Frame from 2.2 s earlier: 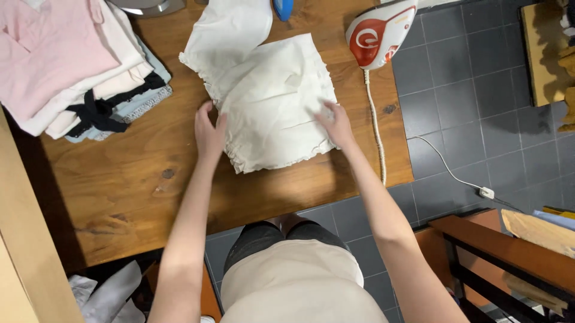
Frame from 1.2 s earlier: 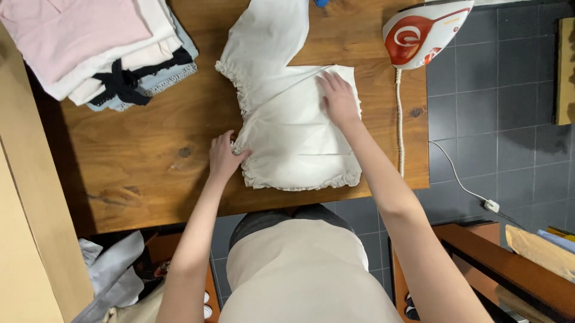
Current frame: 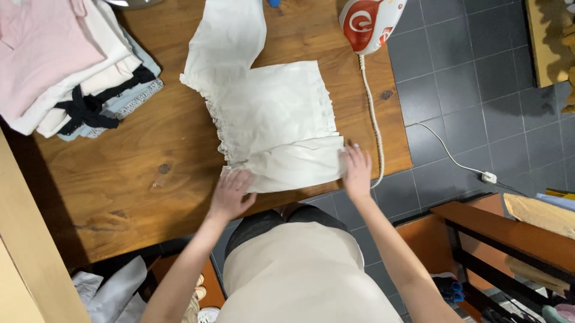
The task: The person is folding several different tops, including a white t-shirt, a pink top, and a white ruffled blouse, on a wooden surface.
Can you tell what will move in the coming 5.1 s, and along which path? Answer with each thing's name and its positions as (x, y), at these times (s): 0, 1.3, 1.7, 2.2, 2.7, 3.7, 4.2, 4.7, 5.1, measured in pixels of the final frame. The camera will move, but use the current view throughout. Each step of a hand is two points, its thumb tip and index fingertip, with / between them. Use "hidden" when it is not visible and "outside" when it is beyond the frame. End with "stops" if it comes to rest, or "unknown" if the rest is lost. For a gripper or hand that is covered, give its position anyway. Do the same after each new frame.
white ruffled blouse: (274, 126) (270, 124) (266, 136) (270, 138) (269, 140) (281, 144) (276, 146) (278, 148) (282, 147)
left hand: (257, 191)/(256, 176) (211, 89)/(207, 80) (236, 151)/(225, 135) (219, 142)/(224, 144) (229, 119)/(237, 111) (244, 109)/(240, 103) (246, 121)/(237, 110) (250, 180)/(256, 170) (272, 170)/(267, 145)
right hand: (350, 166)/(342, 154) (300, 91)/(301, 91) (287, 113)/(292, 102) (254, 67)/(252, 66) (234, 87)/(246, 87) (330, 121)/(339, 118) (300, 119)/(299, 90) (323, 157)/(317, 149) (293, 159)/(293, 137)

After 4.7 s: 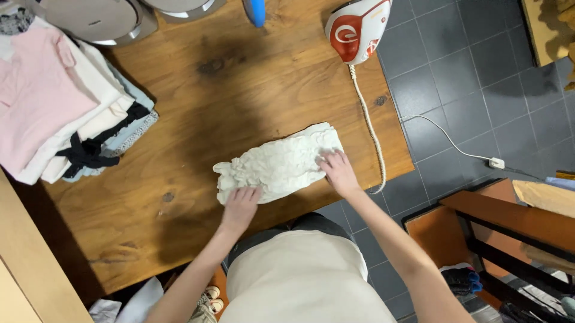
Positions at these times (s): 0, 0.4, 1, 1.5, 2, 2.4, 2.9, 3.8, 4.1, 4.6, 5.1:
white ruffled blouse: (279, 165) (282, 167) (283, 168) (274, 151) (272, 163) (273, 166) (115, 179) outside (3, 123) stops
left hand: (253, 200)/(259, 190) (275, 188)/(267, 165) (281, 158)/(268, 144) (248, 122)/(246, 126) (260, 178)/(252, 184) (275, 166)/(257, 169) (97, 184)/(99, 173) (31, 126)/outside (38, 131)/outside outside outside
right hand: (324, 169)/(317, 162) (294, 176)/(292, 154) (290, 178)/(291, 182) (284, 125)/(298, 114) (288, 169)/(294, 172) (283, 160)/(295, 160) (154, 149)/(165, 131) (43, 115)/(18, 91) (54, 107)/(18, 87) (0, 184)/outside outside

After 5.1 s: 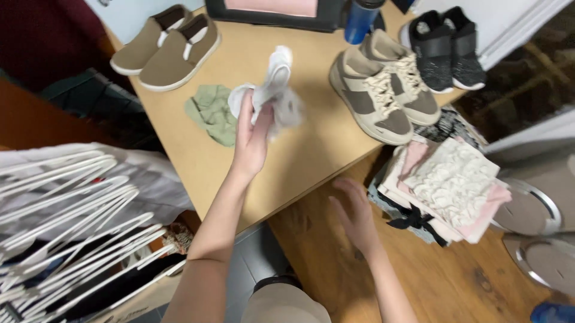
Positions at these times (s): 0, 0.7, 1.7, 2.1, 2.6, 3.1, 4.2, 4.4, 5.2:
white sleeveless top: (270, 94) (412, 261) outside outside outside outside outside outside outside
left hand: (265, 108)/(267, 90) (425, 214)/(427, 204) (445, 280)/(448, 271) (376, 246)/(369, 239) (340, 270)/(339, 262) outside outside outside outside
right hand: (332, 199)/(334, 184) outside/(482, 320) outside outside outside outside outside outside outside

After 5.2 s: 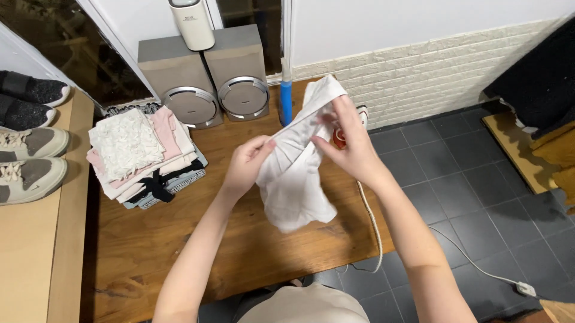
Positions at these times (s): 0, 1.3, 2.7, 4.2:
white sleeveless top: (296, 166) (285, 218) (286, 211) outside
left hand: (274, 143)/(279, 139) (267, 181)/(274, 183) (259, 223)/(263, 207) outside
right hand: (312, 136)/(326, 89) (287, 216)/(283, 194) (308, 192)/(297, 196) outside

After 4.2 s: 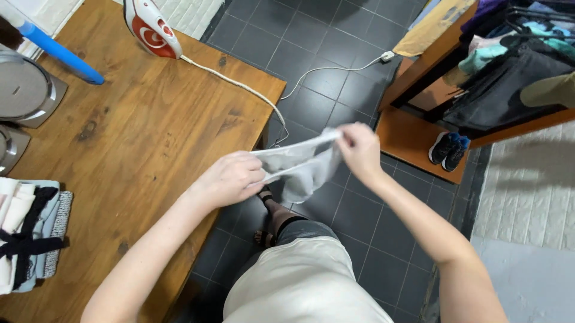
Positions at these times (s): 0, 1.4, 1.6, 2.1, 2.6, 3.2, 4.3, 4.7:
white sleeveless top: (304, 169) (133, 157) (135, 153) (147, 161) (150, 161) (150, 159) (150, 164) (156, 163)
left hand: (266, 184)/(254, 183) (52, 161)/(44, 155) (84, 164)/(66, 166) (160, 232)/(154, 230) (147, 231)/(149, 229) (154, 250)/(149, 246) (150, 252)/(148, 254) (153, 252)/(152, 251)
right hand: (337, 136)/(337, 132) (132, 64)/(128, 52) (140, 80)/(133, 64) (233, 183)/(218, 170) (240, 165)/(235, 160) (242, 154)/(242, 142) (242, 135)/(241, 134) (257, 128)/(256, 126)

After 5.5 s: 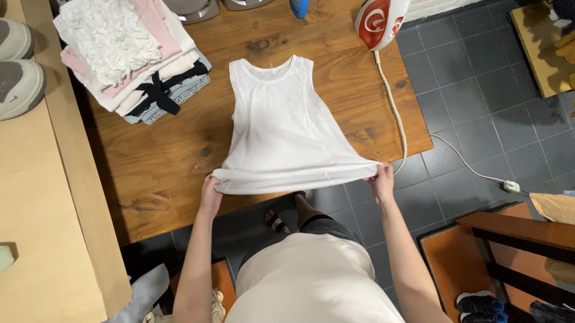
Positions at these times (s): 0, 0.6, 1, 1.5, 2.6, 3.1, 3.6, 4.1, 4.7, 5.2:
white sleeveless top: (283, 133) (282, 141) (274, 98) (257, 74) (310, 104) (286, 101) (289, 100) (293, 107) (299, 109) (294, 109)
left hand: (220, 180)/(217, 174) (194, 169)/(186, 172) (94, 78)/(97, 83) outside (303, 74)/(290, 56) (241, 120)/(217, 110) (252, 114)/(232, 101) (341, 74)/(343, 68) (271, 85)/(279, 78) (323, 71)/(323, 67)
right hand: (380, 164)/(379, 163) (384, 155)/(392, 154) (455, 71)/(456, 66) (499, 46)/(505, 43) (386, 142)/(398, 140) (319, 128)/(319, 110) (348, 95)/(356, 81) (358, 125)/(364, 127) (321, 153)/(324, 148) (353, 136)/(359, 136)

